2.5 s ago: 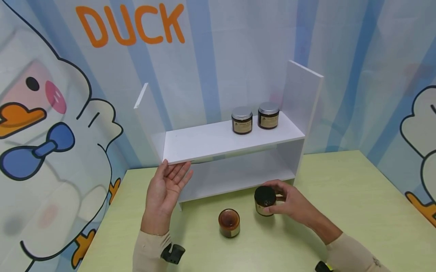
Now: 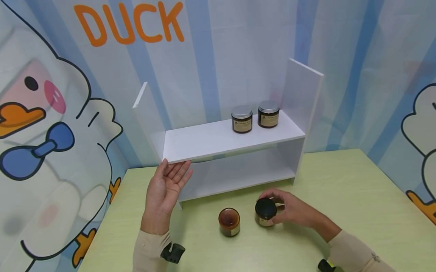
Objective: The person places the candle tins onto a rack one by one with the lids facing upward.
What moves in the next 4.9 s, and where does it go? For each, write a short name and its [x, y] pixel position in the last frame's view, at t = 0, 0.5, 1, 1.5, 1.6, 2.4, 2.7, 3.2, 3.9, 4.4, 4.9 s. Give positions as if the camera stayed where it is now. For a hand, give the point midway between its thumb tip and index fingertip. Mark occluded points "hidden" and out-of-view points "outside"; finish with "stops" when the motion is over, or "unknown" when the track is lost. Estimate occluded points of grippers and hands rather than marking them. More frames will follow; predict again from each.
amber candle jar with black lid: [266, 212] [265, 213] [265, 213] [265, 213] [265, 213] [265, 206] [264, 203] [262, 197] [254, 185] [251, 178] [247, 173]
right hand: [259, 205] [259, 207] [259, 205] [259, 204] [259, 204] [259, 197] [258, 194] [256, 187] [250, 178] [247, 171] [243, 166]

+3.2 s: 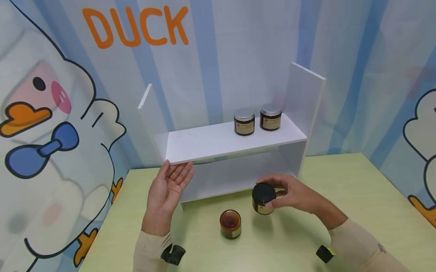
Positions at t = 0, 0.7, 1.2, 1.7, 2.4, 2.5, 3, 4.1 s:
amber candle jar with black lid: [264, 199] [256, 187] [253, 180] [249, 175] [245, 169] [244, 168] [240, 160] [232, 143]
right hand: [258, 189] [251, 180] [248, 173] [245, 168] [240, 163] [240, 161] [236, 154] [228, 139]

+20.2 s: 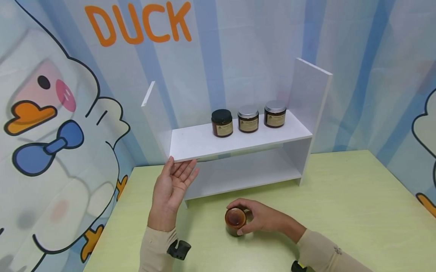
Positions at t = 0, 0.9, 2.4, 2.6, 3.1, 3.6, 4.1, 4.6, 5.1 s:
amber candle jar with black lid: [236, 221] [237, 222] [244, 220] stops
right hand: [231, 213] [229, 215] [240, 211] [240, 212] [240, 212] stops

